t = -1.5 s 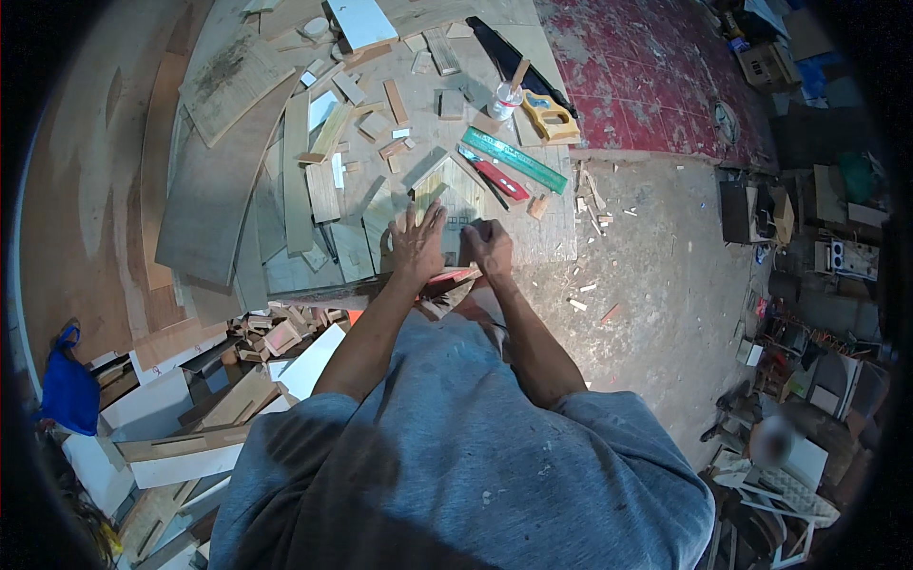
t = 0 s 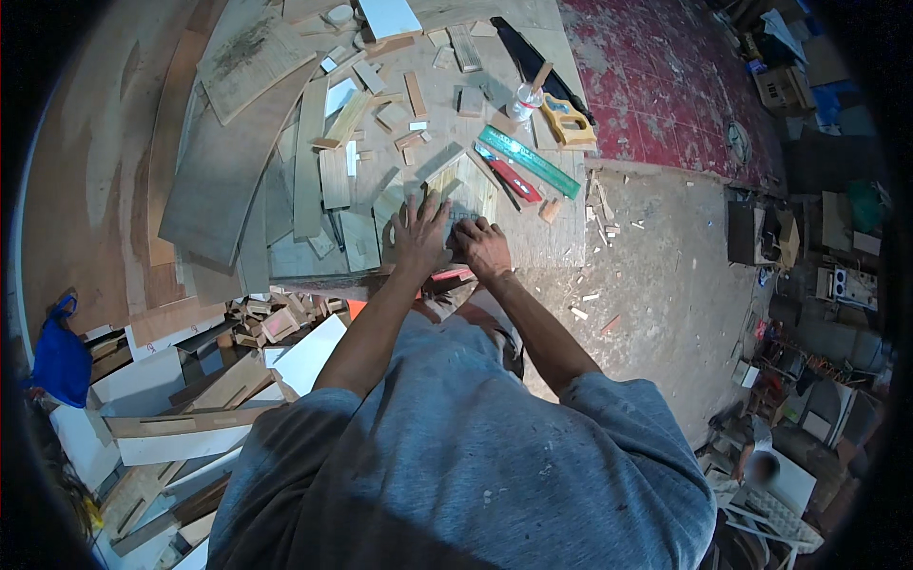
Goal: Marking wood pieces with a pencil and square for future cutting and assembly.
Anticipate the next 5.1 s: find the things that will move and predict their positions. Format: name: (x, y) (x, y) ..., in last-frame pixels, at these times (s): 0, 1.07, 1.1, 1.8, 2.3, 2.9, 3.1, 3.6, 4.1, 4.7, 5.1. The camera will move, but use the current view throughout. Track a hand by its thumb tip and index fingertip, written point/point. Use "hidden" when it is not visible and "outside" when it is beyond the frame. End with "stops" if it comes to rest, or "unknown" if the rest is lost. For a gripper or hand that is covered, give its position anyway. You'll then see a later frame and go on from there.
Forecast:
maroon sandpaper: (462, 232) (585, 242) (586, 237) (608, 236) (530, 237) (528, 227) stops
left hand: (446, 256)/(446, 202) (449, 277)/(449, 261) (449, 278)/(450, 259) (440, 274)/(442, 260) (441, 273)/(448, 258) (455, 271)/(455, 248) stops
right hand: (460, 251)/(458, 238) (580, 242)/(581, 240) (581, 238)/(582, 236) (602, 236)/(604, 232) (530, 246)/(532, 226) (460, 270)/(463, 257) stops

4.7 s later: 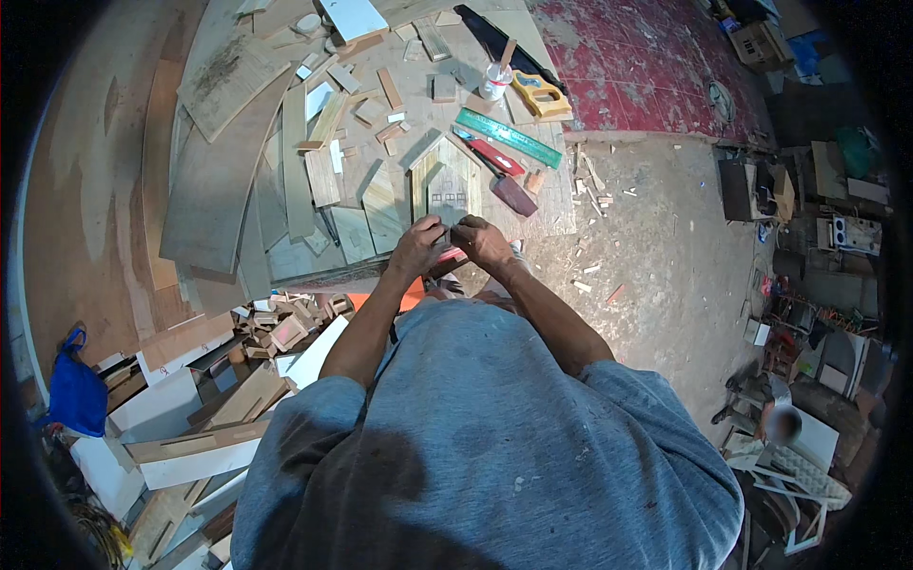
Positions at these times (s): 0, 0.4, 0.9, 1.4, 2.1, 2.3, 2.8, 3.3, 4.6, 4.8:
left hand: (445, 246)/(446, 228) (445, 245)/(445, 230) (443, 240)/(440, 223) (445, 234)/(422, 220) (437, 234)/(419, 218) (438, 234)/(421, 217) (433, 244)/(426, 227) (443, 264)/(444, 238) (511, 393)/(508, 402) (474, 373)/(477, 382)
right hand: (457, 243)/(457, 236) (457, 244)/(456, 237) (457, 241)/(457, 231) (453, 233)/(469, 230) (450, 246)/(444, 236) (452, 246)/(445, 235) (472, 234)/(467, 211) (551, 229)/(547, 219) (481, 161)/(481, 146) (480, 162)/(480, 148)

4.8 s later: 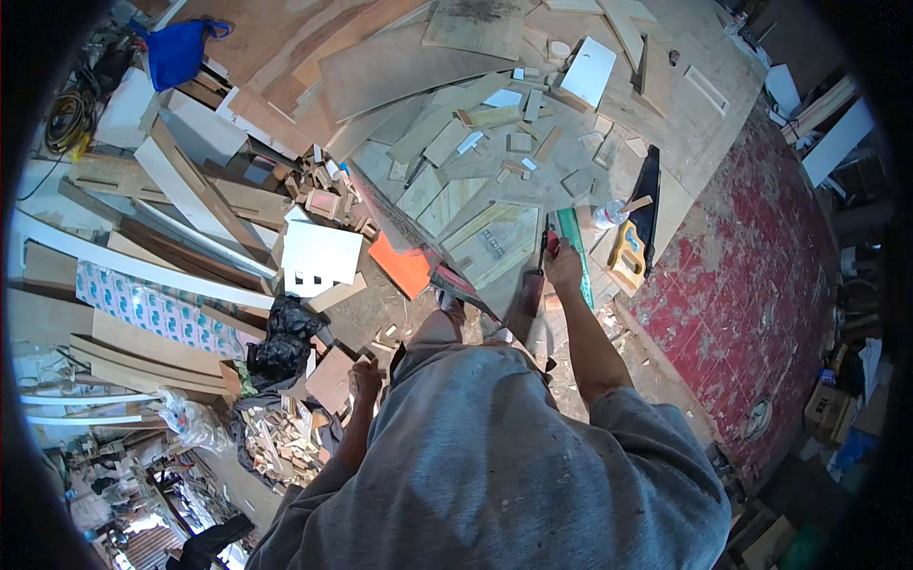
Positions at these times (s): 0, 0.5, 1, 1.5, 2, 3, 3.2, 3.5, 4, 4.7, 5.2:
green transparent ruler: (573, 242) (573, 242) (578, 241) (461, 252) (438, 250) stops
maroon sandpaper: (531, 292) (531, 292) (531, 292) (531, 292) (531, 292) (531, 292) (531, 292) (531, 292) (526, 286) (519, 277) (518, 291)
black pencil: (542, 247) (542, 247) (542, 247) (542, 247) (542, 247) (542, 247) (542, 247) (542, 247) (547, 249) (499, 262) (478, 253)
left hand: (379, 362)/(373, 369) (417, 193)/(414, 194) (427, 229)/(426, 228) (470, 235)/(468, 242) (478, 240)/(474, 231) stops
right hand: (547, 253)/(558, 246) (569, 318)/(579, 311) (574, 293)/(592, 281) (442, 294)/(457, 294) (428, 280)/(431, 281) (431, 278)/(435, 279) (430, 278)/(435, 279) (433, 282)/(438, 285) (545, 273)/(548, 271) (504, 277)/(515, 270) (481, 275)/(487, 275)

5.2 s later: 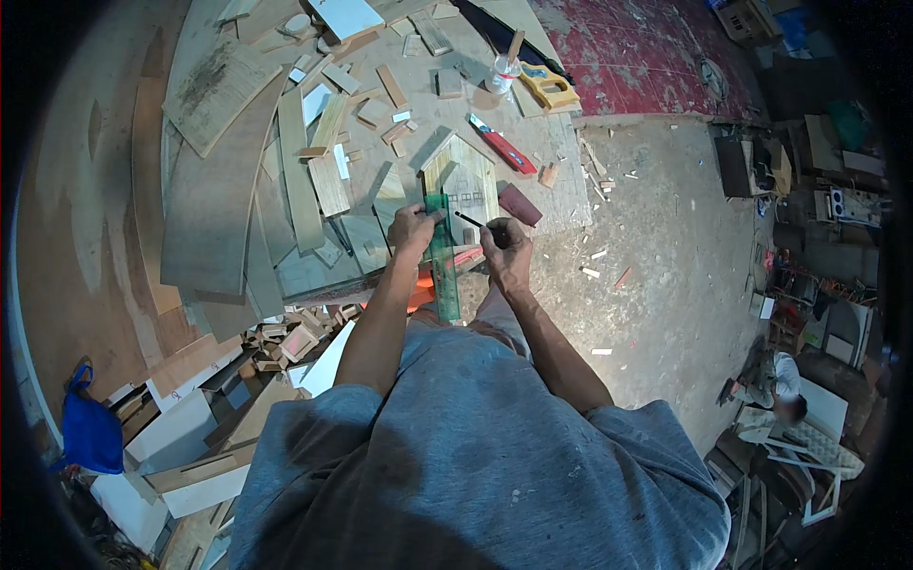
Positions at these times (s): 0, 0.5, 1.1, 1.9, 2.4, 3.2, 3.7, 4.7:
green transparent ruler: (442, 256) (442, 257) (441, 256) (440, 257) (441, 257) (441, 258) (440, 257) (403, 193)
black pencil: (474, 222) (511, 219) (476, 241) (469, 247) (489, 223) (476, 214) (488, 218) (456, 200)
left hand: (441, 214)/(430, 214) (434, 212)/(424, 212) (440, 211)/(427, 208) (441, 212)/(422, 209) (438, 213)/(425, 211) (436, 214)/(429, 214) (438, 214)/(420, 209) (365, 166)/(365, 169)
right hand: (484, 231)/(485, 226) (499, 226)/(493, 224) (472, 250)/(471, 230) (474, 248)/(467, 232) (484, 226)/(480, 214) (466, 216)/(464, 209) (477, 219)/(474, 213) (435, 246)/(447, 203)

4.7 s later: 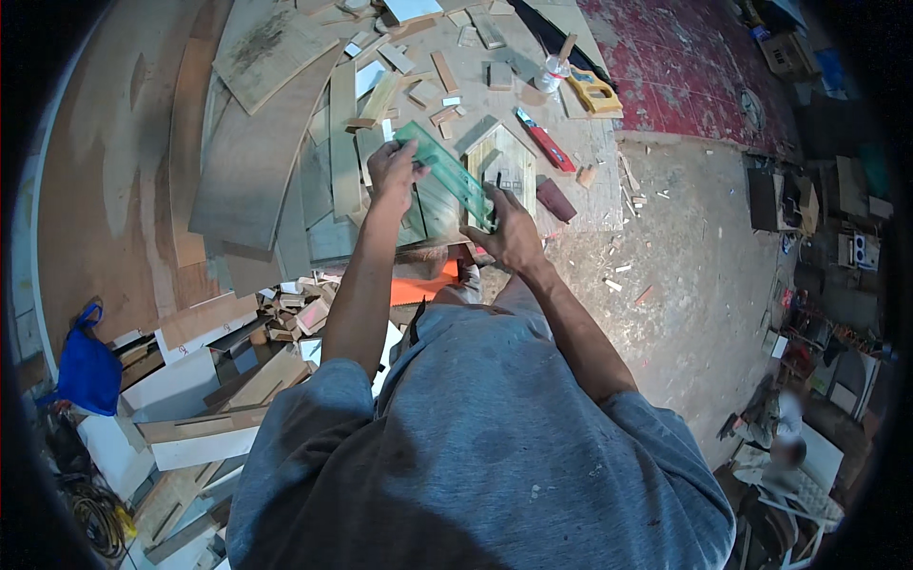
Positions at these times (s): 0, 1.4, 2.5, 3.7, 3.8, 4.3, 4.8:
green transparent ruler: (447, 174) (570, 168) stops
black pencil: (498, 185) (613, 259) (599, 244) (621, 235) (620, 238) (614, 248) (612, 244)
thin small wood strip: hidden hidden (401, 162) (476, 190) stops
left hand: (413, 142)/(413, 146) (483, 194)/(481, 185) (399, 164)/(398, 160) (479, 191)/(478, 191) (480, 189)/(478, 190) (480, 187)/(475, 186) (473, 184)/(474, 187)
right hand: (472, 227)/(489, 189) (595, 259)/(613, 242) (584, 249)/(594, 229) (609, 240)/(617, 222) (607, 243)/(615, 225) (600, 254)/(608, 236) (599, 250)/(606, 232)

